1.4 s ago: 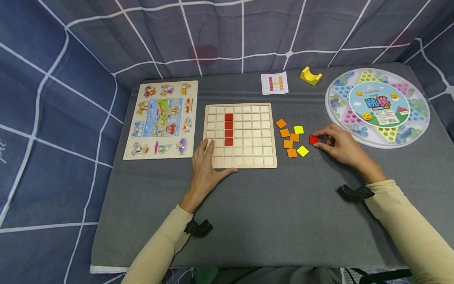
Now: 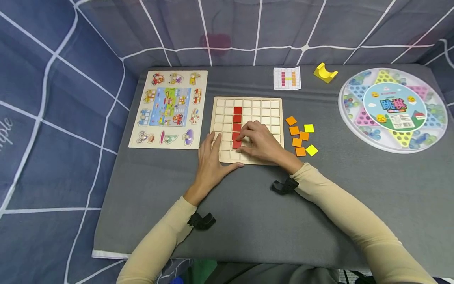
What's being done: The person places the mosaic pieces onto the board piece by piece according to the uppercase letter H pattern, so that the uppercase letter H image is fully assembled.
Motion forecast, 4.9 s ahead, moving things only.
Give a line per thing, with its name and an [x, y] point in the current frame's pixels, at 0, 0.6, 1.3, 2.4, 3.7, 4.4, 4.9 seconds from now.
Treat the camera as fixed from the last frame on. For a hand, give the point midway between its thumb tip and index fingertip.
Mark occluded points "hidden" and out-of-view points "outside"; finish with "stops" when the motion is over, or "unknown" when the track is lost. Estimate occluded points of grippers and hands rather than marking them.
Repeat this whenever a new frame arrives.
right hand: [236, 146] [234, 147] [235, 147] [309, 127] [311, 126] [311, 126] [306, 124]

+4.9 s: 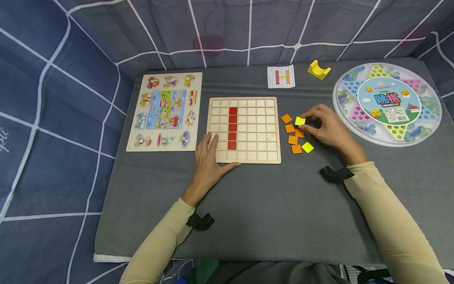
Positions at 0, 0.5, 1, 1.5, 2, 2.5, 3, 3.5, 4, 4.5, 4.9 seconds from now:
yellow square tile: [300, 121] [263, 123] [242, 126] stops
right hand: [301, 122] [263, 126] [241, 127] [241, 127] [240, 128] [243, 128] [293, 132] [307, 146] [312, 147] stops

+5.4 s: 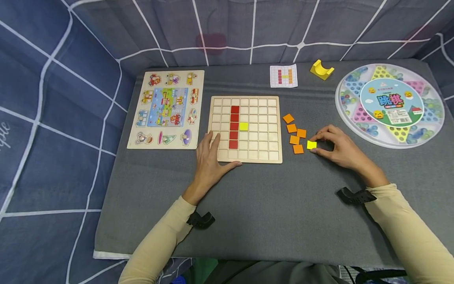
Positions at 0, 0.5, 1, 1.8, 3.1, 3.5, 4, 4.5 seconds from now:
yellow square tile: [311, 145] [295, 135] [258, 126] [253, 126] stops
right hand: [314, 146] [296, 136] [258, 127] [252, 127] [252, 127] [267, 121] [289, 115] [290, 113]

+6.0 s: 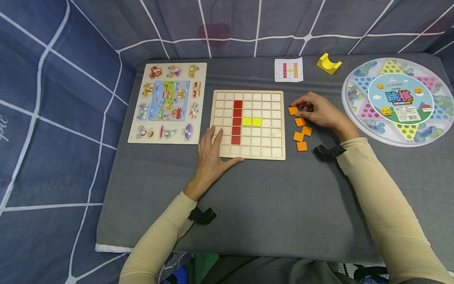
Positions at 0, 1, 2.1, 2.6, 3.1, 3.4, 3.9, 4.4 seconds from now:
orange square tile: [293, 110] [293, 110] [268, 105] stops
right hand: [294, 109] [294, 108] [267, 104] [267, 104] [267, 105] [267, 104] [267, 104] [271, 105]

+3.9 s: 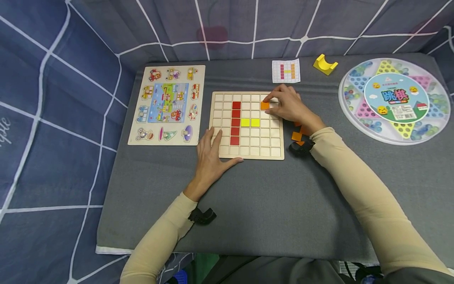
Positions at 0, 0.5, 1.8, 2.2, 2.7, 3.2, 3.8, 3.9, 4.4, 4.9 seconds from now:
orange square tile: [297, 124] [297, 124] [297, 116] [298, 115] [299, 115] [298, 115] [294, 112] [285, 111] [266, 114] [265, 113]
right hand: [265, 105] [269, 106] [294, 116] [296, 115] [296, 116] [296, 116] [290, 112] [281, 111] [262, 114] [261, 114]

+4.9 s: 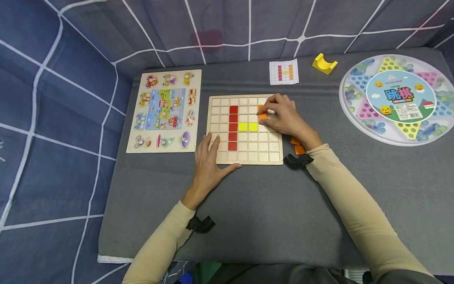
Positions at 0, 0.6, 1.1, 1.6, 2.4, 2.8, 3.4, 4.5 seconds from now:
orange square tile: [299, 150] [299, 150] [299, 150] [299, 150] [300, 149] [299, 140] stops
orange square tile: [295, 141] [295, 141] [295, 141] [295, 141] [295, 140] [295, 130] stops
orange square tile: hidden hidden hidden hidden [301, 132] [303, 123] stops
right hand: [258, 118] [258, 118] [259, 118] [280, 120] [299, 152] [300, 141] stops

